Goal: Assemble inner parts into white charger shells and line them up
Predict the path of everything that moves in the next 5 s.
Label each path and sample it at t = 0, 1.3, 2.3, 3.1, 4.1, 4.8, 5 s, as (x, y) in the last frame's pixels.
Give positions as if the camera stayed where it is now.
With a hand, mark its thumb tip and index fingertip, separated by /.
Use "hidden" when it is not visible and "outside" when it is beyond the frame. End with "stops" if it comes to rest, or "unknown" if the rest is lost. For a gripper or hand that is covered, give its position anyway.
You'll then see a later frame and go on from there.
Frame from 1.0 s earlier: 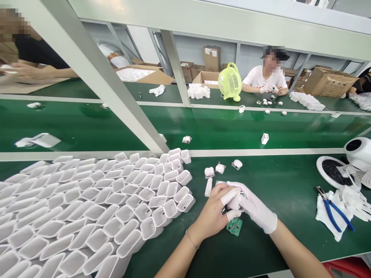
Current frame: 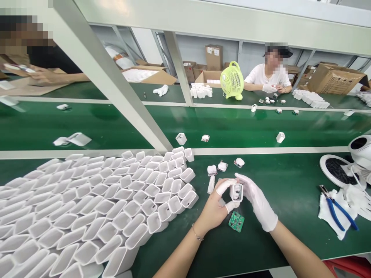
white charger shell: (237, 192) (253, 136) (284, 146) stops
white charger shell: hidden hidden (142, 178) (221, 195) (222, 189) (226, 193) (227, 194)
charger inner module with white cap: (205, 138) (205, 138) (232, 154) (243, 186) (231, 192) stops
left hand: (237, 201)/(238, 183) (224, 199)/(226, 183) (183, 179)/(190, 176) (223, 178)/(226, 174) (232, 185)/(232, 183) (232, 183)/(235, 190) (234, 182)/(237, 191)
right hand: (249, 185)/(238, 175) (254, 138)/(257, 135) (241, 141)/(241, 139) (246, 178)/(247, 170) (230, 199)/(238, 196) (227, 203)/(231, 177) (228, 201)/(231, 177)

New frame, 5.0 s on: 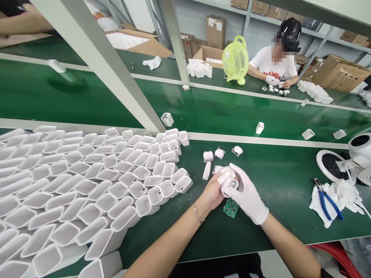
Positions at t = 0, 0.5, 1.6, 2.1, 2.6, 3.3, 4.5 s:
white charger shell: (228, 184) (229, 187) (242, 178) (257, 177) (255, 128) (270, 131) (270, 131)
charger inner module with white cap: outside outside outside outside outside hidden (287, 175)
left hand: (232, 171)/(234, 180) (235, 174)/(236, 180) (229, 178)/(240, 165) (229, 176)/(235, 163) (241, 190)/(245, 176) (233, 190)/(238, 176) (230, 171)/(224, 156)
right hand: (224, 190)/(229, 166) (227, 186)/(228, 166) (245, 169)/(241, 163) (257, 162)/(253, 168) (254, 127)/(254, 130) unknown

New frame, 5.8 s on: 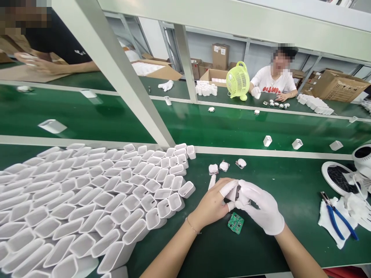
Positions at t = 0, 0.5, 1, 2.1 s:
white charger shell: (233, 192) (234, 193) (235, 194) (242, 198)
left hand: (235, 200)/(242, 183) (233, 198)/(241, 183) (234, 198)/(241, 183) (244, 207)/(246, 190)

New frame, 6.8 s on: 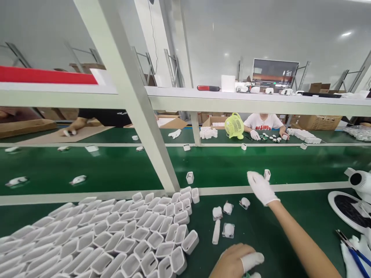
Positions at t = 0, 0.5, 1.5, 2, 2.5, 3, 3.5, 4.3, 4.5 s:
white charger shell: hidden outside (236, 236) (240, 245) (240, 244) (241, 243) (246, 245) (248, 244) (240, 232)
charger inner module with white cap: (245, 203) (247, 204) (260, 223) (249, 248) (248, 248) (249, 247) (250, 250) (249, 247) hidden
left hand: outside/(264, 262) outside/(170, 276) (245, 237)/(239, 212) (240, 248)/(248, 232) (236, 250)/(248, 234) (239, 248)/(248, 232) (259, 260)/(254, 234) (259, 260)/(254, 237) (247, 238)/(241, 220)
right hand: (249, 179)/(248, 175) (250, 205)/(247, 195) (261, 214)/(258, 210) (246, 258)/(250, 245) (242, 260)/(247, 246) (241, 258)/(252, 253) (246, 243)/(239, 225) (251, 237)/(242, 221) (268, 210)/(253, 206)

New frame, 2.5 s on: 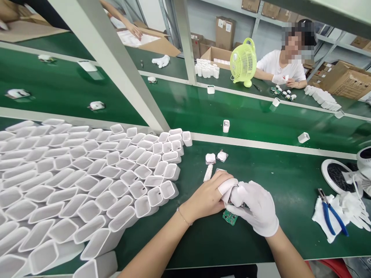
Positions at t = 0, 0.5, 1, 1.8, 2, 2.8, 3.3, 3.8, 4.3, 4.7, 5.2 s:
white charger shell: (229, 193) (230, 192) (235, 195) (238, 195) (232, 187) (240, 131) (251, 148) stops
white charger shell: (187, 138) (187, 138) (187, 138) (187, 138) (187, 138) (187, 138) (187, 138) (198, 136) (215, 159) (223, 170) (225, 178)
charger inner module with white cap: (222, 156) (222, 156) (222, 156) (222, 156) (222, 156) (222, 156) (222, 156) (223, 153) (237, 157) (235, 176) (233, 180)
left hand: (223, 192)/(239, 184) (227, 191)/(239, 182) (244, 203)/(245, 185) (244, 203)/(244, 187) (237, 188)/(233, 170) (236, 130)/(232, 123) (203, 121)/(201, 117) (194, 144)/(198, 142) (219, 169)/(214, 151) (222, 177)/(228, 162) (222, 181)/(232, 169)
right hand: (228, 205)/(237, 195) (228, 202)/(239, 199) (234, 189)/(230, 173) (240, 186)/(233, 170) (264, 167)/(247, 160) (259, 169)/(243, 166) (243, 168)/(239, 164) (219, 154)/(222, 154) (229, 157)/(232, 155) (232, 182)/(235, 172) (228, 189)/(235, 185)

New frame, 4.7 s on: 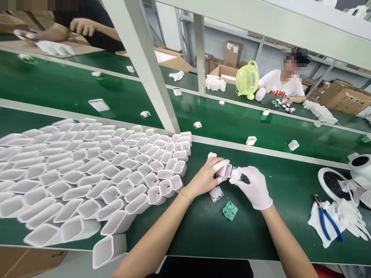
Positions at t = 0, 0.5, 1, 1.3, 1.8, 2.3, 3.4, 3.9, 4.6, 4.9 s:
white charger shell: (225, 170) (227, 176) (234, 180) (234, 180) (236, 181) (231, 178) (224, 174) (222, 173) (226, 174) (229, 180)
charger inner module with white cap: (235, 175) (234, 178) (237, 180) (236, 181) (236, 181) (236, 183) (261, 185) (261, 185) hidden hidden
charger inner module with white cap: (197, 124) (197, 124) (197, 124) (197, 124) (197, 124) (197, 124) (197, 124) (248, 131) (231, 159) (228, 176)
left hand: (223, 176)/(230, 162) (223, 179)/(233, 168) (235, 187)/(239, 172) (236, 188)/(241, 173) (236, 188)/(239, 174) (229, 181)/(236, 172) (223, 180)/(227, 165) (224, 180)/(226, 164) (226, 182)/(230, 165) (229, 185)/(235, 172)
right hand: (232, 179)/(236, 172) (229, 185)/(235, 183) (235, 178)/(235, 163) (234, 177)/(232, 169) (243, 170)/(232, 169) (234, 181)/(239, 190) (266, 170)/(267, 175) (249, 137)/(248, 134) (244, 166)/(245, 154) (238, 190)/(243, 176)

